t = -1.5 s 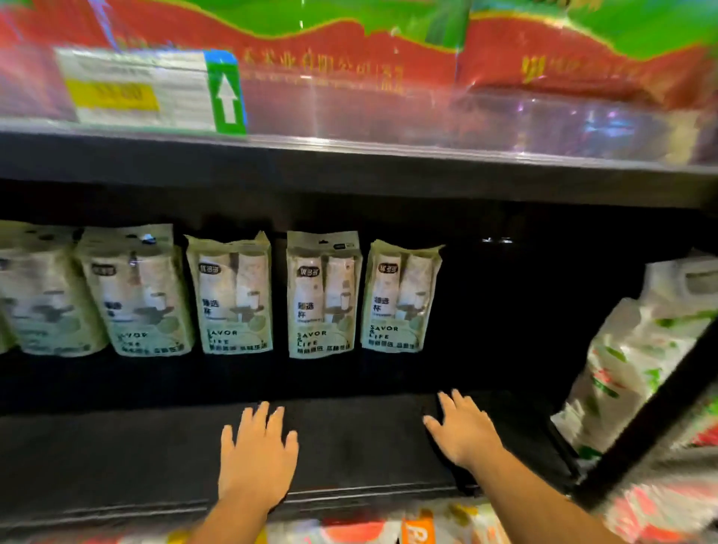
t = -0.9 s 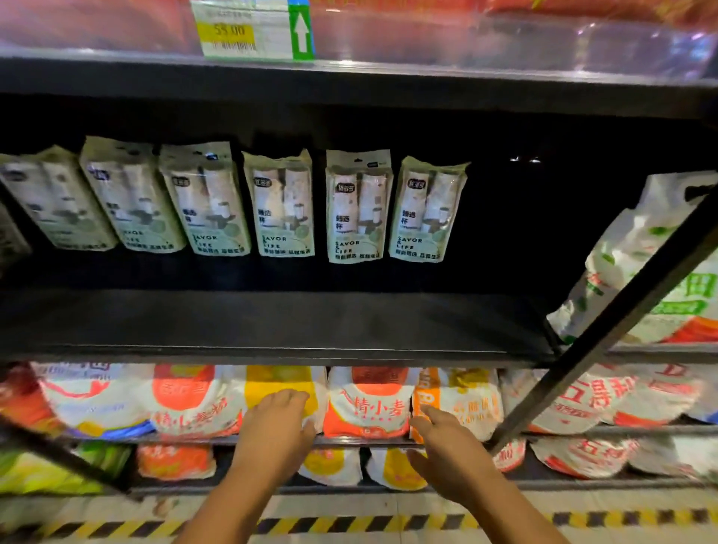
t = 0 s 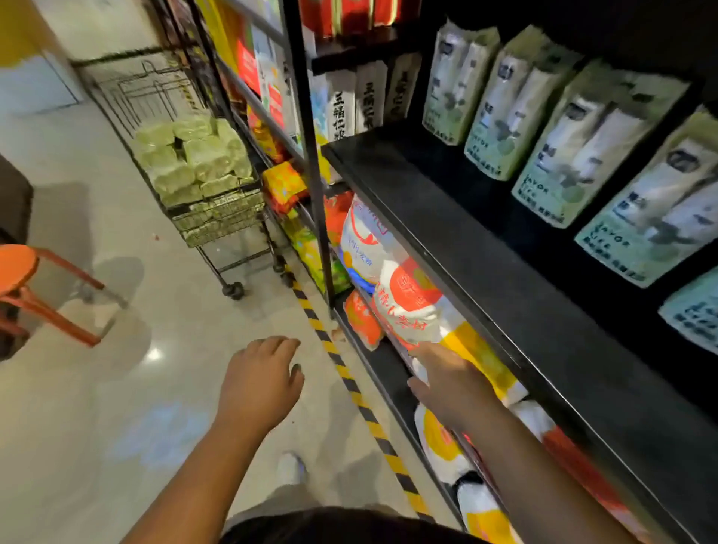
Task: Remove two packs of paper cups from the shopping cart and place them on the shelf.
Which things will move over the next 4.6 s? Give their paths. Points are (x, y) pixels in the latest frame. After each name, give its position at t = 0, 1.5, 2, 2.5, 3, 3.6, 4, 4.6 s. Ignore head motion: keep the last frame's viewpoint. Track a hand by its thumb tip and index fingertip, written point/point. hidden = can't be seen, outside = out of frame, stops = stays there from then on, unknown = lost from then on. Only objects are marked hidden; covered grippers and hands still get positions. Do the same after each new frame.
green pack of paper cups: (154, 135) (154, 135) (154, 135) (154, 135) (154, 135) (156, 129) (157, 124) (125, 115)
green pack of paper cups: (193, 126) (193, 126) (193, 126) (193, 126) (193, 126) (195, 121) (191, 117) (174, 110)
left hand: (292, 377)/(290, 354) (103, 160)/(91, 154) (101, 159)/(95, 156) (113, 130)/(114, 131) (138, 121)/(133, 119) (154, 118)/(144, 135) (157, 123)/(141, 123) (112, 116)/(106, 107)
right hand: (414, 383)/(414, 358) (193, 145)/(196, 139) (178, 137)/(181, 133) (174, 129)/(184, 126) (190, 117)/(200, 120) (184, 114)/(211, 122) (181, 110)/(206, 116) (154, 112)/(180, 109)

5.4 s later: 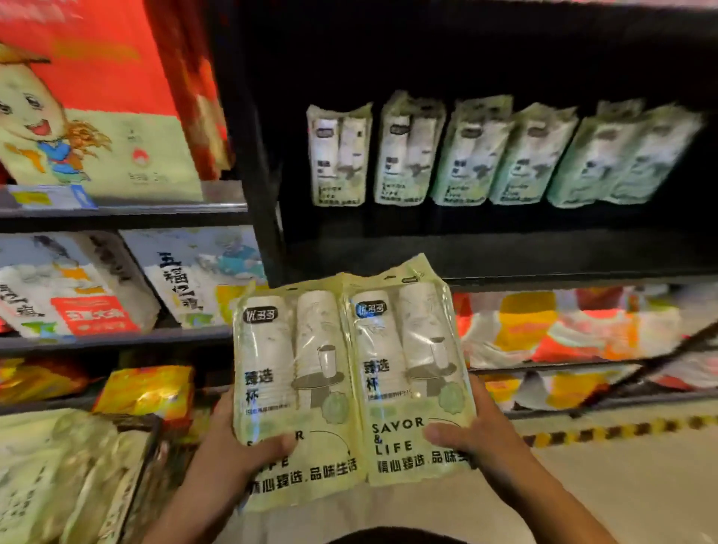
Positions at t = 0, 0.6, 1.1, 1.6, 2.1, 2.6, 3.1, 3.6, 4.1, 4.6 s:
green pack of paper cups: (297, 389) (544, 344) (641, 281) (639, 241) (622, 227) (602, 224) (574, 218) (567, 217) (568, 219) (575, 222)
green pack of paper cups: (408, 372) outside outside outside outside outside outside outside outside outside
left hand: (295, 459)/(263, 389) (594, 377)/(561, 320) (696, 257)/(660, 240) (689, 233)/(682, 205) (710, 223)/(694, 214) (699, 223)/(682, 215) (654, 230)/(642, 229) (663, 223)/(625, 223) (664, 230)/(622, 215) (666, 228)/(634, 209)
right hand: (414, 446)/(425, 376) outside outside outside outside outside outside (692, 190)/(709, 185) (689, 190)/outside (681, 216)/(683, 192)

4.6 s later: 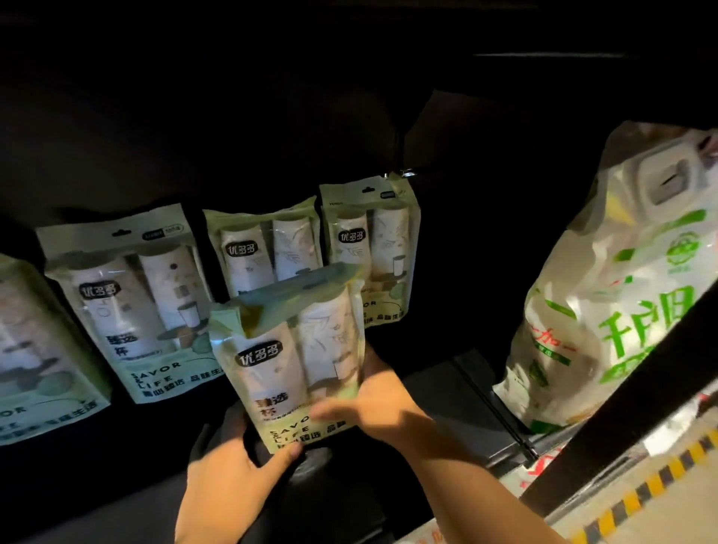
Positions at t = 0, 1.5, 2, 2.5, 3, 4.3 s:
green pack of paper cups: (294, 359) (383, 296) (383, 296) (383, 296) hidden hidden
left hand: (302, 438)/(256, 399) (296, 434)/(274, 403) outside unknown
right hand: (309, 418)/(327, 347) (426, 464)/(424, 428) outside unknown

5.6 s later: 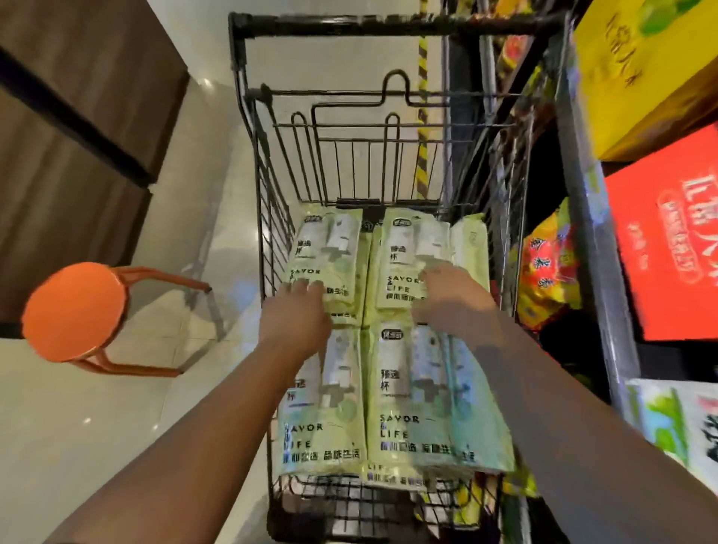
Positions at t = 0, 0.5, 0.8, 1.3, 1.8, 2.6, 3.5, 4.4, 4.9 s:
green pack of paper cups: (325, 256) (329, 260) (328, 259) (339, 261) (340, 267) (241, 453) outside hidden hidden
green pack of paper cups: (411, 258) (411, 260) (404, 263) (409, 261) (420, 266) (366, 543) outside hidden hidden
left hand: (326, 312)/(316, 285) (339, 282)/(295, 242) (339, 283)/(284, 237) (355, 278)/(309, 260) (344, 303)/(319, 275) (197, 515)/(216, 448) outside unknown
right hand: (419, 303)/(420, 278) (398, 286)/(439, 263) (382, 287)/(450, 255) (399, 283)/(443, 254) (409, 296)/(450, 273) outside outside unknown

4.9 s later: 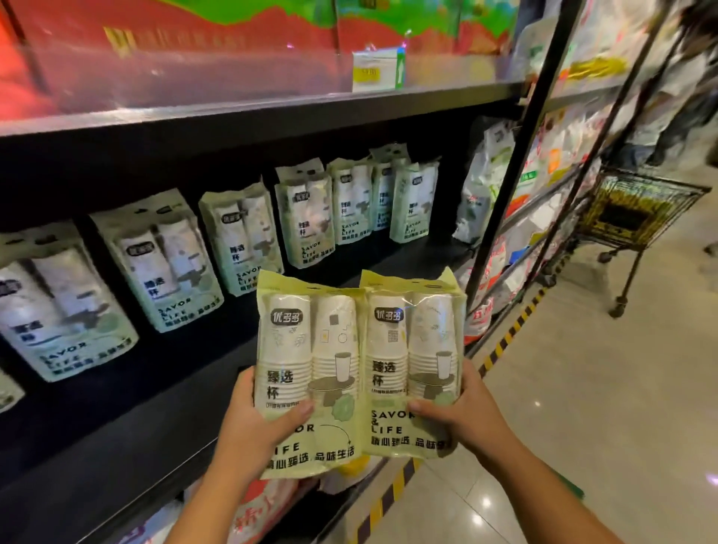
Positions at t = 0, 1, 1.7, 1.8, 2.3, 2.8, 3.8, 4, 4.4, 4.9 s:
green pack of paper cups: (309, 376) (336, 266) (301, 248) (301, 247) (314, 240) (312, 241) (312, 241) (312, 241) hidden hidden
green pack of paper cups: (412, 365) (409, 214) (384, 199) (385, 196) (384, 201) (385, 199) (378, 229) hidden hidden hidden
left hand: (315, 408)/(283, 370) (360, 285)/(349, 269) (327, 261)/(299, 254) (327, 259)/(297, 252) (341, 254)/(307, 253) (341, 253)/(309, 254) (277, 469)/(242, 501) outside unknown
right hand: (409, 411)/(433, 356) (400, 258)/(403, 237) (379, 227)/(381, 222) (378, 227)/(381, 219) (381, 234)/(382, 222) (381, 233)/(383, 222) (326, 366)/(312, 352) (292, 464)/(281, 446) outside outside

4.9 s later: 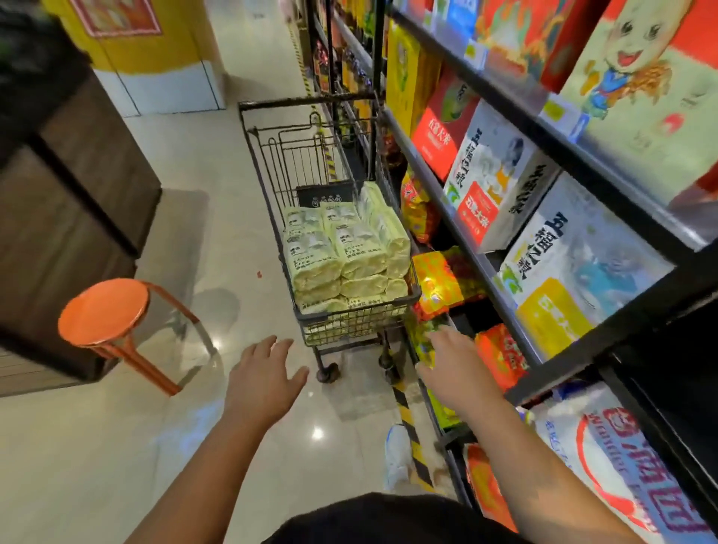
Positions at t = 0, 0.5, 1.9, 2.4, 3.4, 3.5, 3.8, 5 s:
green pack of paper cups: (311, 258) (311, 258) (311, 258) (315, 271) (306, 276) (307, 276) (305, 259) outside
green pack of paper cups: (358, 247) (358, 247) (358, 247) (358, 256) (342, 265) (344, 265) (360, 248) hidden
left hand: (306, 368)/(289, 341) (337, 297)/(318, 286) (321, 261)/(308, 252) (329, 275)/(296, 269) (322, 280)/(283, 260) (320, 279)/(280, 256) (306, 270)/(288, 252) outside
right hand: (419, 365)/(427, 335) (400, 272)/(401, 258) (351, 255)/(361, 239) (344, 270)/(370, 242) (334, 276)/(357, 245) (335, 274)/(362, 241) (349, 262)/(376, 243) unknown

